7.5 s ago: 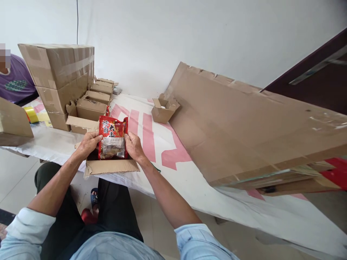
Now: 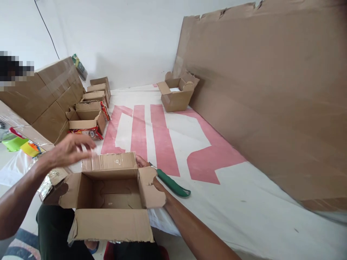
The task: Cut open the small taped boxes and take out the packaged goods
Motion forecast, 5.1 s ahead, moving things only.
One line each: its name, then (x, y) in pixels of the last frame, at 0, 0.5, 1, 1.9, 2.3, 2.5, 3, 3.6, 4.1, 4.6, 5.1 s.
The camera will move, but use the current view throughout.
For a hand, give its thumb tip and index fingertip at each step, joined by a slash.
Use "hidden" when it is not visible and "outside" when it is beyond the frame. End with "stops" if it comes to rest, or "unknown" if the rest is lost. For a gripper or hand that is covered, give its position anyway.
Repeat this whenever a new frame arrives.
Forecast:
small open cardboard box: hidden (112, 178) (82, 141) (87, 128) (86, 128) (86, 129) (84, 135) (80, 140) stops
small cardboard box with yellowish tape: (53, 185) (53, 185) (53, 185) (53, 185) (53, 185) (53, 185) (53, 185) (18, 213) (30, 222) (83, 197) (69, 204)
green utility knife: (172, 183) (172, 183) (172, 183) (172, 183) (172, 183) (172, 183) (172, 183) (172, 183) (172, 183) (172, 183) (164, 177)
left hand: (96, 155)/(94, 151) (104, 193)/(113, 192) (79, 150)/(82, 147) (87, 134)/(87, 131) (87, 136)/(86, 132) (86, 139)/(85, 133) (74, 145)/(73, 134) (36, 169)/(34, 168) (56, 179)/(56, 173) (67, 190)/(73, 188) (73, 184)/(74, 180)

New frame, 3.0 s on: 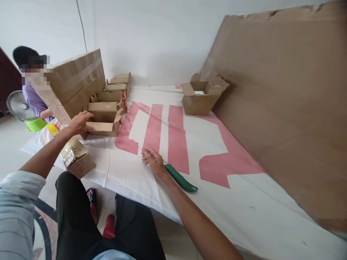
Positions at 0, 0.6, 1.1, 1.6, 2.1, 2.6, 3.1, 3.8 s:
small cardboard box with yellowish tape: (78, 158) (77, 156) (94, 160) (115, 162) (114, 161) (114, 162) (114, 163) (113, 166)
green utility knife: (181, 178) (181, 178) (181, 178) (181, 178) (172, 171) (177, 168) (138, 153) (110, 158)
left hand: (93, 128)/(93, 118) (59, 143)/(57, 142) (75, 153)/(74, 149) (86, 162)/(90, 162) (91, 159)/(91, 157) (93, 162)/(95, 158) (94, 167)/(95, 159) (93, 171)/(96, 159)
right hand: (144, 151)/(141, 148) (143, 155)/(143, 152) (141, 154)/(142, 152) (138, 157)/(133, 150) (158, 168)/(160, 164) (173, 173)/(173, 170) (132, 158)/(133, 157) (107, 162)/(100, 161)

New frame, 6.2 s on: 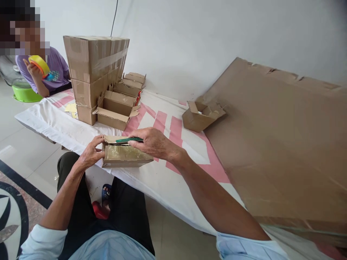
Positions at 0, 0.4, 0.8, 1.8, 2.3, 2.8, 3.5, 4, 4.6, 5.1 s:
small cardboard box with yellowish tape: (126, 153) (126, 151) (127, 150) (128, 151) (128, 151) (128, 151) (128, 151) (127, 146) (127, 148) (126, 149)
green utility knife: (127, 140) (133, 139) (155, 136) (140, 136) (141, 140) (156, 139) (179, 147) (169, 163) (179, 175) (179, 175)
left hand: (107, 154)/(112, 143) (106, 152)/(111, 141) (107, 151)/(111, 141) (109, 152)/(112, 142) (109, 152)/(112, 143) (108, 152)/(113, 144) (110, 150)/(113, 139) (113, 151)/(110, 130) (113, 152)/(110, 130) (112, 145)/(110, 134)
right hand: (129, 141)/(126, 143) (131, 139)/(132, 144) (158, 136)/(157, 140) (140, 138)/(133, 140) (143, 139)/(139, 142) (158, 138)/(156, 141) (181, 151)/(175, 148) (163, 157)/(160, 151) (141, 151)/(144, 139) (147, 144)/(144, 136)

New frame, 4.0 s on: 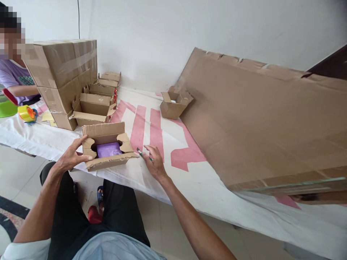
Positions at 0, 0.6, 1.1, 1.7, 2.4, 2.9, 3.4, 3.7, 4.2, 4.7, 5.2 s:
small cardboard box with yellowish tape: (107, 148) (107, 150) (108, 151) (107, 152) (106, 154) (111, 157) (117, 158) (117, 157) (117, 157) (116, 155) (108, 152)
green utility knife: (147, 157) (155, 166) stops
purple tissue pack: (109, 150) (109, 150) (109, 150) (109, 150) (109, 150) (109, 150) (108, 162) (105, 162) (104, 161) (107, 160) (122, 147)
left hand: (92, 156)/(89, 135) (93, 157)/(89, 136) (94, 150)/(90, 139) (87, 141)/(89, 135) (96, 161)/(85, 137) (102, 173)/(87, 141) (110, 177)/(93, 143) (109, 177)/(94, 143) (111, 179)/(95, 143) (108, 175)/(96, 142) (99, 159)/(92, 135)
right hand: (143, 153)/(141, 147) (120, 151)/(122, 139) (125, 142)/(122, 136) (133, 149)/(130, 143) (129, 153)/(127, 145) (124, 151)/(124, 156) (120, 158)/(125, 156) (117, 158)/(121, 154) (114, 158)/(122, 151) (118, 153)/(126, 146) (137, 138)/(140, 134)

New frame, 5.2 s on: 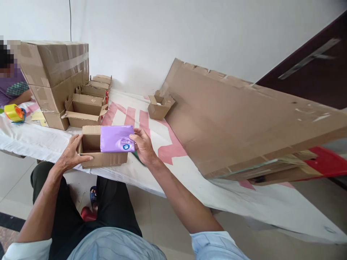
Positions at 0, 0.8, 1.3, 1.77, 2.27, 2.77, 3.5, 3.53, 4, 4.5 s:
small cardboard box with yellowish tape: (102, 150) (102, 158) (102, 158) (102, 158) (102, 158) (102, 158) (102, 158) (102, 158) (102, 158) (101, 149)
purple tissue pack: (117, 139) (117, 159) (119, 153) (119, 147) (121, 147) (128, 152) (123, 155) (123, 155) (113, 133) (78, 101)
left hand: (93, 156)/(85, 134) (107, 147)/(104, 130) (104, 143)/(98, 132) (109, 148)/(102, 139) (110, 149)/(106, 140) (113, 152)/(107, 136) (111, 153)/(105, 138) (111, 153)/(105, 138) (105, 140)/(100, 113) (71, 106)/(66, 93)
right hand: (129, 135)/(131, 131) (126, 128)/(127, 124) (117, 147)/(116, 131) (122, 133)/(118, 125) (124, 131)/(119, 122) (130, 133)/(124, 117) (128, 136)/(123, 119) (127, 136)/(123, 119) (113, 129)/(121, 106) (114, 140)/(114, 135)

